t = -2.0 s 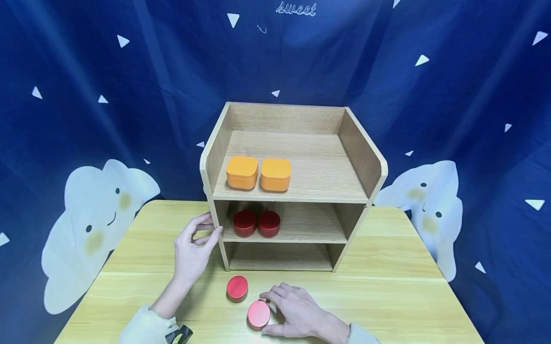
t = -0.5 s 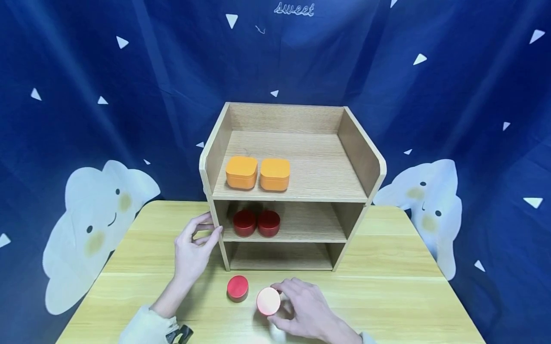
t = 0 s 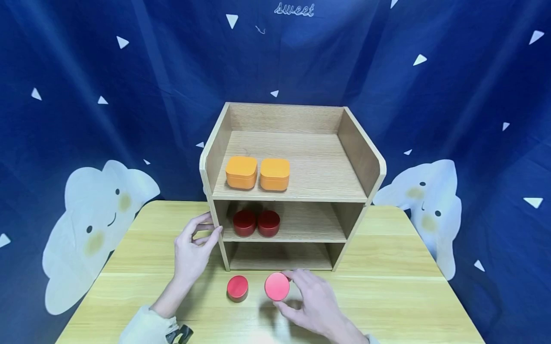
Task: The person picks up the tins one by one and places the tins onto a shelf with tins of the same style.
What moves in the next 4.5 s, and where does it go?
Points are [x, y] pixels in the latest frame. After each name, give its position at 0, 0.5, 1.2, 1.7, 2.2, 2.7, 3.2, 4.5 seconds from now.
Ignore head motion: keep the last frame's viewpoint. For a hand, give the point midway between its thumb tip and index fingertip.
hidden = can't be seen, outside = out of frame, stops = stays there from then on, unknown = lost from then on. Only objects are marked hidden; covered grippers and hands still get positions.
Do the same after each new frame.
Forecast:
round red tin: [277, 287] [286, 269] [292, 249] [293, 239] [293, 230] [292, 227] stops
right hand: [276, 291] [284, 272] [291, 251] [293, 243] [294, 235] [294, 232] [293, 228] [293, 244]

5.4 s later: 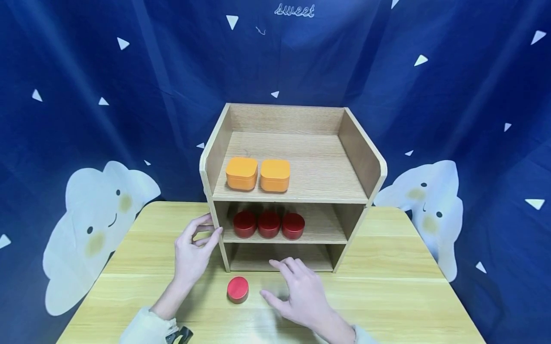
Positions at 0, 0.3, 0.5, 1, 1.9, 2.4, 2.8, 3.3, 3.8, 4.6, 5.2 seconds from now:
round red tin: [238, 290] [238, 290] [238, 290] [238, 290] [238, 290] [237, 290] [240, 291] [246, 291] [260, 288] [291, 275] [313, 254]
right hand: [264, 278] [258, 283] [254, 286] [245, 290] [236, 292] [237, 292] [238, 294] [245, 294] [260, 293] [289, 277] [311, 255]

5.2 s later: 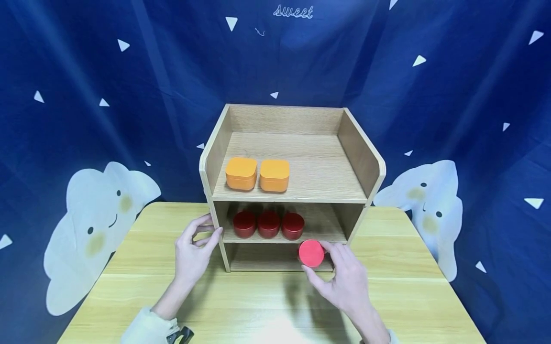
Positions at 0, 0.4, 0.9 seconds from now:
round red tin: [312, 253] [320, 240] [320, 232]
right hand: [310, 255] [320, 242] [321, 235]

